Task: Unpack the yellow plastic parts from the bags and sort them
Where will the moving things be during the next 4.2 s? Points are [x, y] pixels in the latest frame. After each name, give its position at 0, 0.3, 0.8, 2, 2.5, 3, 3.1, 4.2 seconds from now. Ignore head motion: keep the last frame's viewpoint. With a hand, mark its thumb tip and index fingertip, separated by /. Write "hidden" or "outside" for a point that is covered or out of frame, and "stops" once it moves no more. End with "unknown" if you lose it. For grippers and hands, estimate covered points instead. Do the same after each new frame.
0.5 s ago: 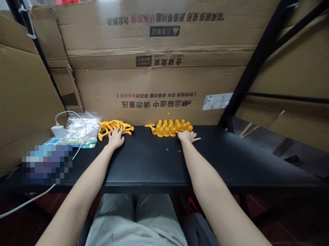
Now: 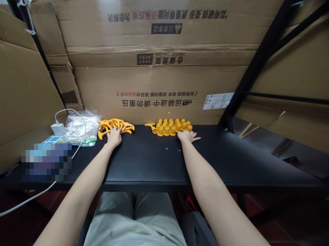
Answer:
yellow plastic corkscrew sleeve: [189, 128] [193, 125] [171, 112] [152, 126] [151, 127] [144, 130] stops
yellow corkscrew T-handle: hidden hidden [115, 127] [123, 128] [128, 135] [129, 136] [129, 136] [128, 131]
left hand: [120, 135]/[122, 130] [120, 133]/[121, 132] [120, 134]/[118, 131] [126, 127]/[125, 130] [131, 137]/[129, 138] [132, 137]/[131, 140] [132, 137]/[131, 139] [129, 134]/[130, 127]
right hand: [180, 132]/[182, 130] [182, 129]/[185, 124] [165, 119]/[167, 115] [149, 128]/[149, 123] [148, 129]/[148, 124] [149, 135]/[144, 129] [149, 135]/[144, 129] [143, 132]/[141, 127]

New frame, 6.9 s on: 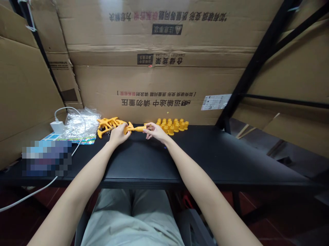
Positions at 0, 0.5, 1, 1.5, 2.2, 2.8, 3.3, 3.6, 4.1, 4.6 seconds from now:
right hand: [141, 130]/[145, 127] [141, 124]/[145, 131] [140, 132]/[143, 127] [140, 134]/[142, 129] [141, 127]/[143, 133] [142, 132]/[143, 127] [141, 130]/[144, 128] [142, 128]/[144, 129] [140, 132]/[139, 123] [140, 134]/[139, 131]

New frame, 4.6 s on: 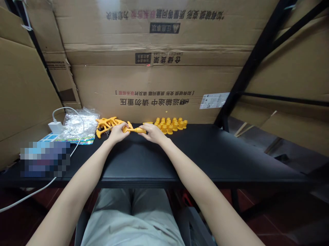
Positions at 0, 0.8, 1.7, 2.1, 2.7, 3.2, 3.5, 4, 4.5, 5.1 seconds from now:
yellow plastic corkscrew sleeve: [140, 131] [142, 130] [140, 130] [150, 126] stops
yellow corkscrew T-handle: [126, 129] [127, 129] [131, 126] [147, 122] stops
yellow plastic corkscrew sleeve: hidden hidden hidden hidden hidden hidden hidden [158, 132] [145, 135] [143, 134]
left hand: [128, 132]/[128, 129] [128, 131]/[129, 128] [126, 131]/[128, 128] [126, 132]/[128, 129] [126, 132]/[129, 129] [127, 132]/[129, 130] [126, 134]/[129, 129] [124, 134]/[126, 129] [121, 132]/[122, 131] [124, 121]/[122, 123]
right hand: [139, 133]/[138, 130] [138, 133]/[139, 129] [140, 133]/[143, 130] [147, 126]/[151, 125] [145, 130]/[146, 126] [145, 129]/[146, 124] [146, 130]/[148, 121] [157, 130]/[157, 128] [141, 137]/[145, 135] [141, 137]/[142, 136]

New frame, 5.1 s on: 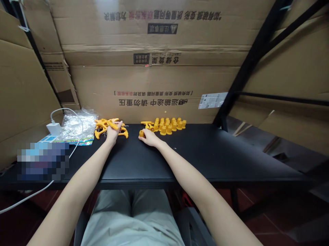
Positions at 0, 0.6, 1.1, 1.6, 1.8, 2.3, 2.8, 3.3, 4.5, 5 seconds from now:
yellow plastic corkscrew sleeve: [142, 135] [141, 133] [139, 131] [142, 130] [141, 131] [140, 130] [141, 130] [138, 129] [147, 124] [142, 128]
yellow corkscrew T-handle: [113, 125] [120, 127] [122, 128] [127, 131] [127, 132] [126, 131] [127, 131] [125, 132] [139, 119] [140, 124]
left hand: [123, 121]/[121, 124] [132, 126]/[129, 129] [131, 129]/[124, 121] [128, 134]/[129, 127] [128, 134]/[129, 130] [127, 134]/[128, 131] [128, 134]/[128, 130] [127, 134]/[126, 130] [124, 133]/[126, 128] [123, 136]/[127, 134]
right hand: [140, 137]/[141, 136] [140, 136]/[139, 133] [138, 134]/[138, 131] [142, 133]/[140, 128] [141, 134]/[139, 126] [141, 129]/[142, 131] [145, 120]/[144, 136] [141, 131]/[140, 125] [147, 126]/[145, 121] [142, 132]/[140, 127]

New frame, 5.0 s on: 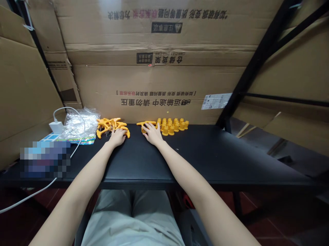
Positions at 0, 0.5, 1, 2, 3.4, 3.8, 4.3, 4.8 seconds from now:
yellow plastic corkscrew sleeve: [166, 131] [165, 130] [148, 133] [142, 131] stops
yellow corkscrew T-handle: hidden [118, 123] [116, 121] [128, 127] stops
left hand: [125, 136]/[129, 134] [123, 129]/[124, 120] [121, 122]/[115, 118] [132, 130]/[128, 121] [128, 133]/[129, 129] stops
right hand: [144, 133]/[141, 127] [162, 128]/[162, 126] [145, 137]/[147, 133] [143, 134]/[141, 130] [145, 123]/[143, 133] [144, 124]/[145, 134] [142, 132]/[143, 128] [143, 122]/[146, 134]

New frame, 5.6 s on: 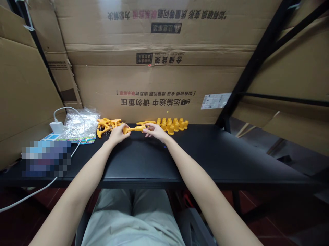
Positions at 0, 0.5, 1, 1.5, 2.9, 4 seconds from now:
yellow corkscrew T-handle: [126, 130] [127, 130] [127, 130] [127, 130] [138, 123] [138, 123]
left hand: [130, 133]/[129, 129] [130, 132]/[128, 129] [130, 132]/[128, 128] [130, 132]/[128, 128] [125, 136]/[127, 132] [122, 128]/[125, 125]
right hand: [142, 130]/[142, 125] [142, 129]/[142, 127] [141, 128]/[142, 129] [142, 126]/[144, 132] [139, 132]/[138, 126] [137, 132]/[138, 126]

